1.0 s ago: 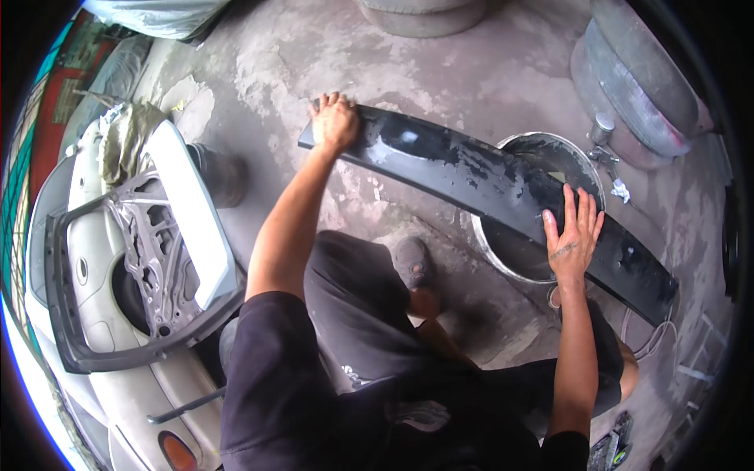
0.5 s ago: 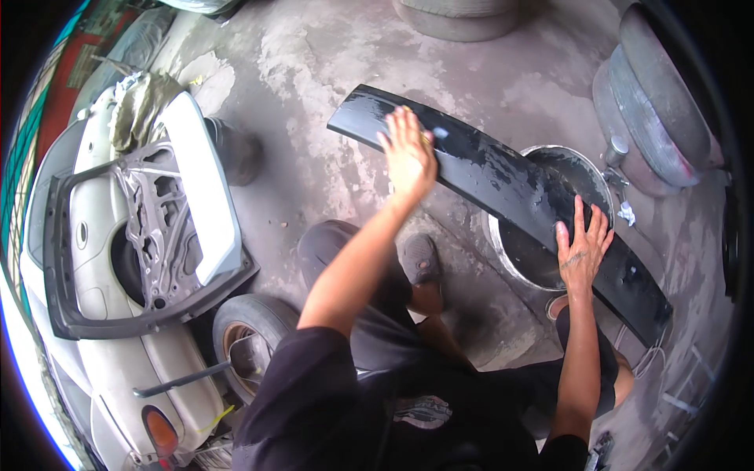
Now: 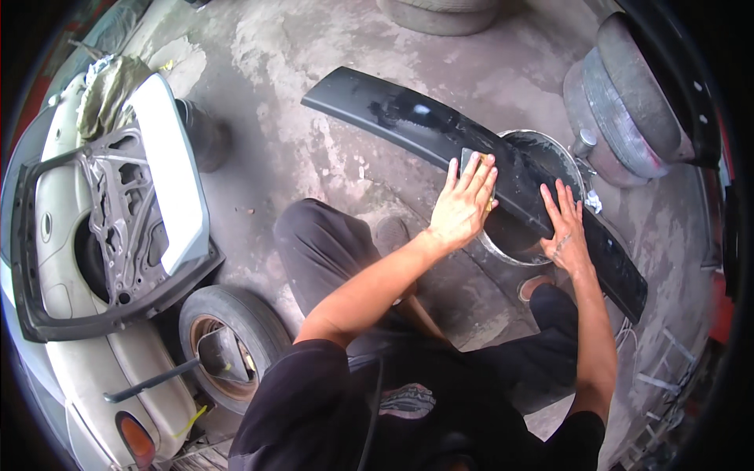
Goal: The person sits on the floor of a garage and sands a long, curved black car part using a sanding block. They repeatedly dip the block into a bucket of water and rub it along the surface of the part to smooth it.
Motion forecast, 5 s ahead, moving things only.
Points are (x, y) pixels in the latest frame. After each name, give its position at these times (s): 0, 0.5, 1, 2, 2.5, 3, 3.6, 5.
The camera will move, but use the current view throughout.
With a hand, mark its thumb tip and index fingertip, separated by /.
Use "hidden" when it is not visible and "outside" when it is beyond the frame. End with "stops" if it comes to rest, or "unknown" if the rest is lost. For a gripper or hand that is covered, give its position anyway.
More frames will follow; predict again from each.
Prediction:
long curved black car spoiler: (501, 167) (513, 155) (506, 147) (515, 169) (505, 184) (513, 191) (519, 193) (504, 192)
yellow sanding block with sandpaper: (476, 168) (468, 143) (393, 96) (450, 142) (401, 140) (432, 128) (502, 164) (326, 91)
left hand: (494, 205)/(493, 168) (485, 172)/(487, 133) (413, 109)/(404, 79) (469, 164)/(468, 133) (417, 152)/(404, 126) (448, 139)/(444, 114) (513, 184)/(515, 159) (344, 96)/(338, 76)
right hand: (547, 241)/(543, 185) (575, 225)/(558, 175) (580, 225)/(563, 176) (566, 237)/(558, 188) (543, 250)/(539, 204) (534, 248)/(534, 206) (526, 245)/(533, 201) (531, 228)/(560, 215)

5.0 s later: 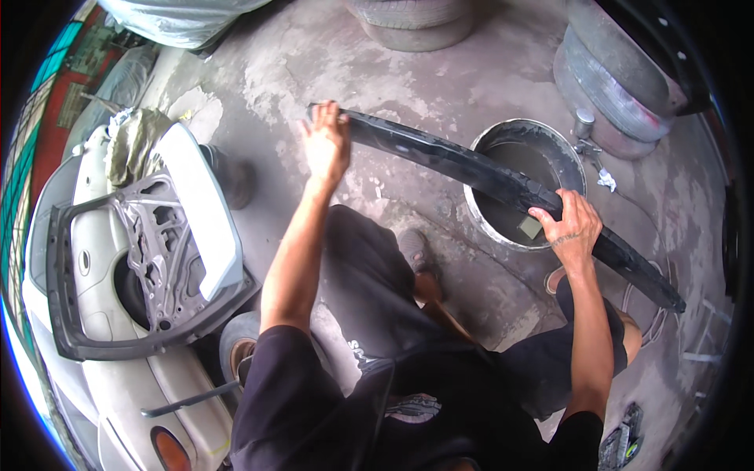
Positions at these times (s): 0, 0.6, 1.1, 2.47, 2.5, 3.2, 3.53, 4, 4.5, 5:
long curved black car spoiler: (501, 183) (511, 183) (526, 187) (511, 177) (508, 177) (504, 166) stops
yellow sanding block with sandpaper: (330, 120) (464, 157) (532, 184) (390, 121) (382, 121) (382, 117) (382, 117) (388, 119) (422, 139) (368, 127)
left hand: (345, 122)/(338, 106) (482, 188)/(484, 158) (540, 219)/(545, 186) (407, 124)/(397, 107) (398, 123)/(387, 109) (393, 123)/(383, 107) (410, 119)/(404, 104) (401, 121)/(391, 104) (434, 154)/(427, 129) (380, 138)/(368, 119)
right hand: (534, 212)/(559, 193) (541, 212)/(565, 194) (538, 212)/(560, 194) (553, 185)/(568, 169) (549, 184)/(562, 169) (534, 216)/(525, 165) (534, 215)/(526, 166) (531, 213)/(525, 163) (542, 214)/(531, 163) (538, 212)/(527, 164)

